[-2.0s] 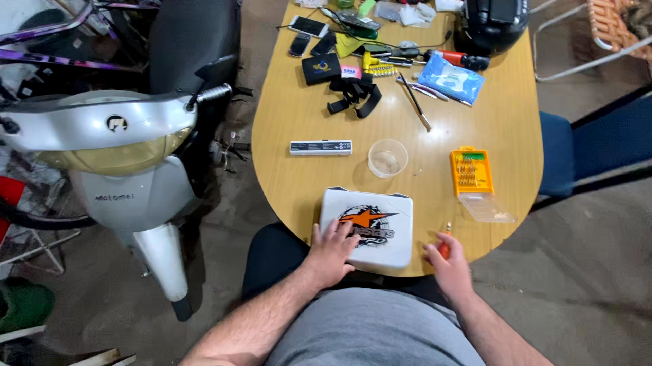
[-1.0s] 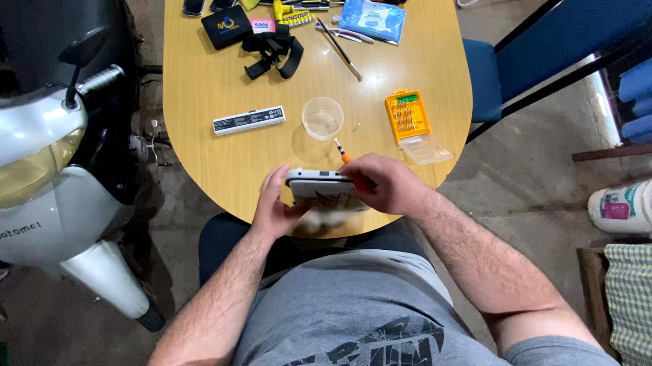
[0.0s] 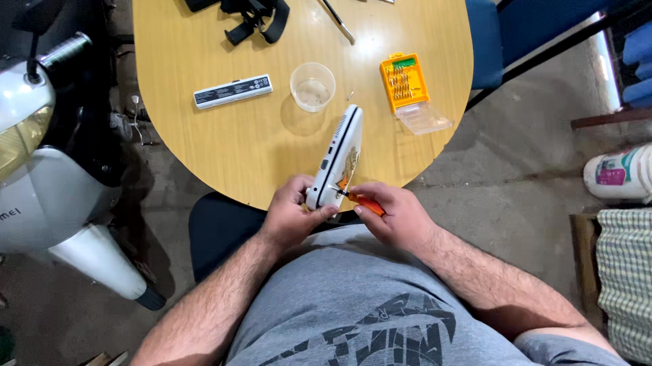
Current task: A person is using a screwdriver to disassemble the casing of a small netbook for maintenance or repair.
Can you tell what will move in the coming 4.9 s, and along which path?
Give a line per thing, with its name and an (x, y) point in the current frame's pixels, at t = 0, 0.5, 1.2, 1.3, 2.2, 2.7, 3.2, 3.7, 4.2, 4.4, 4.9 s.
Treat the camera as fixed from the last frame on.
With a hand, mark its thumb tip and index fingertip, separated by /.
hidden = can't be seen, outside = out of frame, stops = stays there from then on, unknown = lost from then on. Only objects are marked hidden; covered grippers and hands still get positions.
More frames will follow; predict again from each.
white netbook with orange and black sticker: (337, 160) (357, 176) (362, 178) (364, 179) (366, 178) (368, 180) (365, 178) (346, 167) (363, 179) (362, 179) (345, 184)
orange-handled screwdriver: (362, 200) (372, 218) (377, 221) (378, 222) (379, 221) (376, 221) (371, 216) (376, 197) (400, 152) (394, 158) (412, 182)
left hand: (337, 208)/(317, 190) (352, 230)/(330, 218) (353, 230)/(336, 214) (352, 231)/(335, 214) (353, 229)/(338, 209) (354, 233)/(340, 214) (354, 227)/(336, 212) (341, 213)/(320, 198) (351, 212)/(334, 183) (354, 201)/(353, 166) (340, 194)/(339, 168)
right hand: (356, 207)/(353, 187) (375, 224)/(368, 214) (377, 227)/(378, 223) (376, 227)/(377, 221) (379, 230)/(379, 221) (377, 230)/(381, 220) (377, 225)/(377, 219) (374, 204)/(370, 189) (398, 156)/(399, 144) (393, 162)/(392, 150) (410, 189)/(405, 177)

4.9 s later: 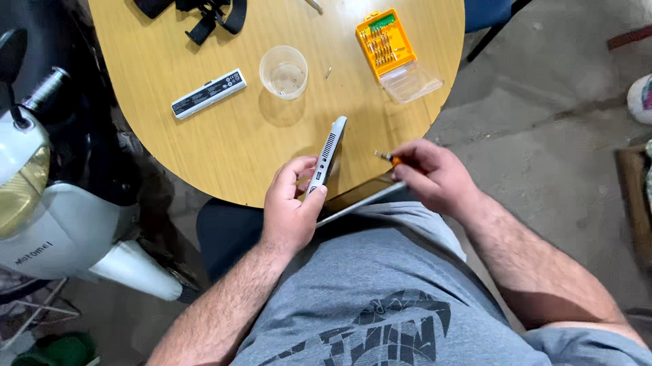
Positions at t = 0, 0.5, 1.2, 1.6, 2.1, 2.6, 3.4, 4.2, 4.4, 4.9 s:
white netbook with orange and black sticker: (326, 177) (329, 178) (337, 181) (332, 168) (335, 165) (335, 163) (341, 171) (342, 172) (337, 170) (335, 172)
orange-handled screwdriver: (398, 162) (363, 166) (360, 167) (358, 168) (366, 159) (366, 162) hidden hidden hidden (366, 149)
left hand: (321, 190)/(315, 163) (322, 192)/(319, 163) (339, 192)/(336, 168) (335, 165)/(326, 159) (339, 166)/(328, 163) (337, 167)/(327, 163) (347, 172)/(336, 170) (352, 175)/(338, 171) (348, 159)/(335, 148) (343, 144)/(338, 135)
right hand: (397, 170)/(392, 158) (356, 174)/(358, 164) (376, 172)/(375, 178) (365, 176)/(370, 173) (364, 166)/(371, 163) (366, 169)/(375, 167) (378, 153)/(377, 159) (379, 147)/(378, 150) (377, 149)/(377, 144) (379, 156)/(381, 166)

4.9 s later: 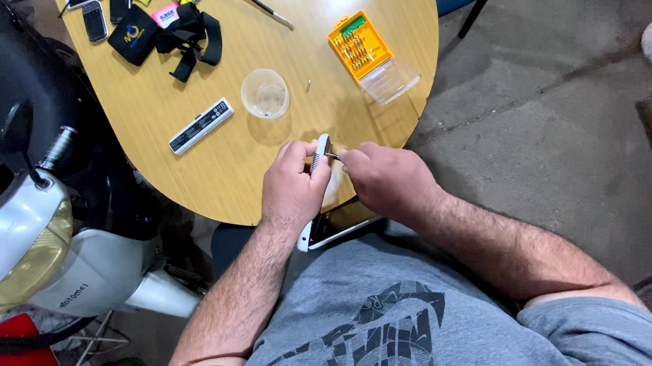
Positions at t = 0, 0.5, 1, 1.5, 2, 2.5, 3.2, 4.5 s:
white netbook with orange and black sticker: (319, 187) (320, 189) (330, 194) (330, 193) (323, 192) (324, 187) stops
orange-handled screwdriver: (344, 161) (346, 151) (351, 141) (359, 145) (365, 149) (360, 154) (368, 151) (357, 179)
left hand: (322, 159)/(316, 151) (326, 160)/(319, 152) (339, 164)/(330, 156) (339, 161)/(333, 137) (331, 158)/(323, 140) (333, 171)/(323, 148) (332, 172)/(326, 163) (336, 180)/(322, 175)
right hand: (358, 165)/(361, 175) (353, 158)/(357, 159) (360, 142)/(360, 142) (368, 138)/(366, 139) (363, 156)/(362, 147) (360, 159)/(359, 155) (362, 157)/(363, 154) (355, 183)/(358, 184)

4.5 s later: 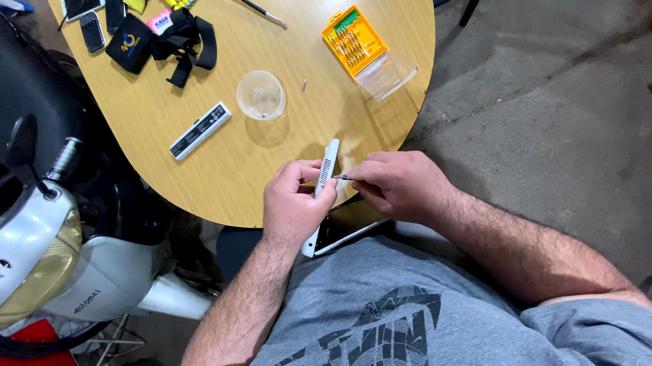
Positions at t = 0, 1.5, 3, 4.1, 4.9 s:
white netbook with orange and black sticker: (324, 189) (328, 193) stops
left hand: (335, 181)/(320, 177) (336, 182)/(326, 160) (343, 165)/(329, 168) (336, 168)/(331, 150) (339, 166)/(336, 150)
right hand: (354, 184)/(357, 185) (364, 154)/(366, 161) (355, 142)/(356, 148) (362, 160)/(360, 163) (344, 160)/(349, 157)

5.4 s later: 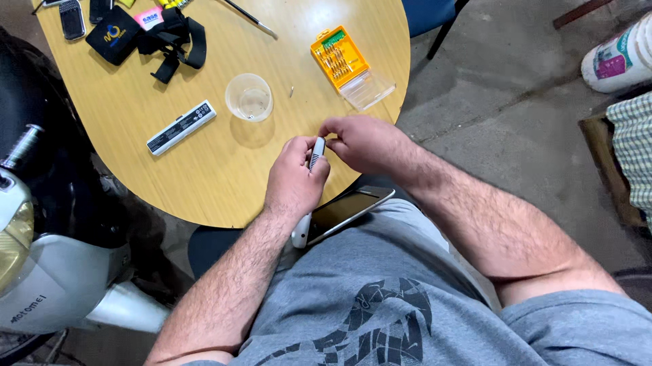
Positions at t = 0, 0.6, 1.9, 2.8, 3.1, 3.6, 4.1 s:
white netbook with orange and black sticker: (315, 191) (317, 196) (306, 194) (299, 192) stops
orange-handled screwdriver: hidden hidden (335, 151) (322, 146) (320, 139) (319, 143) (311, 142)
left hand: (322, 160)/(319, 146) (329, 165)/(323, 147) (317, 167)/(312, 150) (308, 167)/(299, 153) stops
right hand: (329, 140)/(322, 139) (338, 145)/(342, 144) (331, 155)/(325, 149) (320, 146)/(323, 148) (319, 140)/(314, 144) (316, 144)/(316, 147) (312, 144)/(312, 144)

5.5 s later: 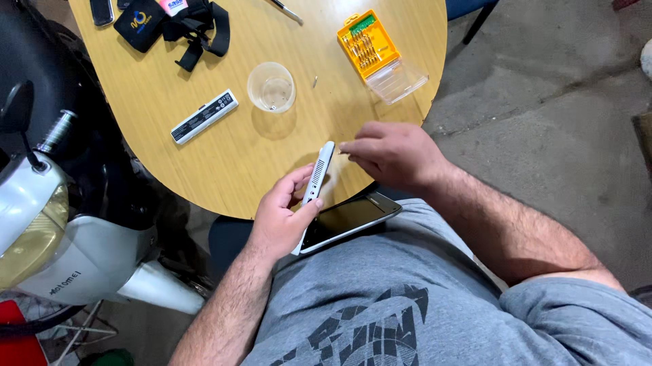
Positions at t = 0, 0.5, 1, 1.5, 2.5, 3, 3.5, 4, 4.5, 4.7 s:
white netbook with orange and black sticker: (315, 193) (316, 196) (314, 198) (315, 198) (319, 187) (299, 194) (310, 194) (304, 177) (308, 175) (312, 174)
orange-handled screwdriver: (349, 153) (344, 191) (334, 211) (328, 213) (313, 219) (305, 223) (308, 233) hidden hidden hidden
left hand: (321, 203)/(313, 167) (322, 217)/(313, 175) (317, 241)/(304, 200) (316, 239)/(306, 192) (340, 261)/(313, 189) (317, 248)/(288, 219) (302, 252)/(291, 240) (311, 236)/(300, 226) (316, 232)/(301, 222) (320, 234)/(304, 221)
right hand: (352, 154)/(352, 156) (343, 192)/(344, 191) (338, 212)/(338, 210) (332, 218)/(339, 216) (323, 222)/(310, 206) (309, 227)/(317, 222) (319, 233)/(320, 232) (323, 221)/(324, 223) (344, 216)/(329, 217) (342, 231)/(325, 222)

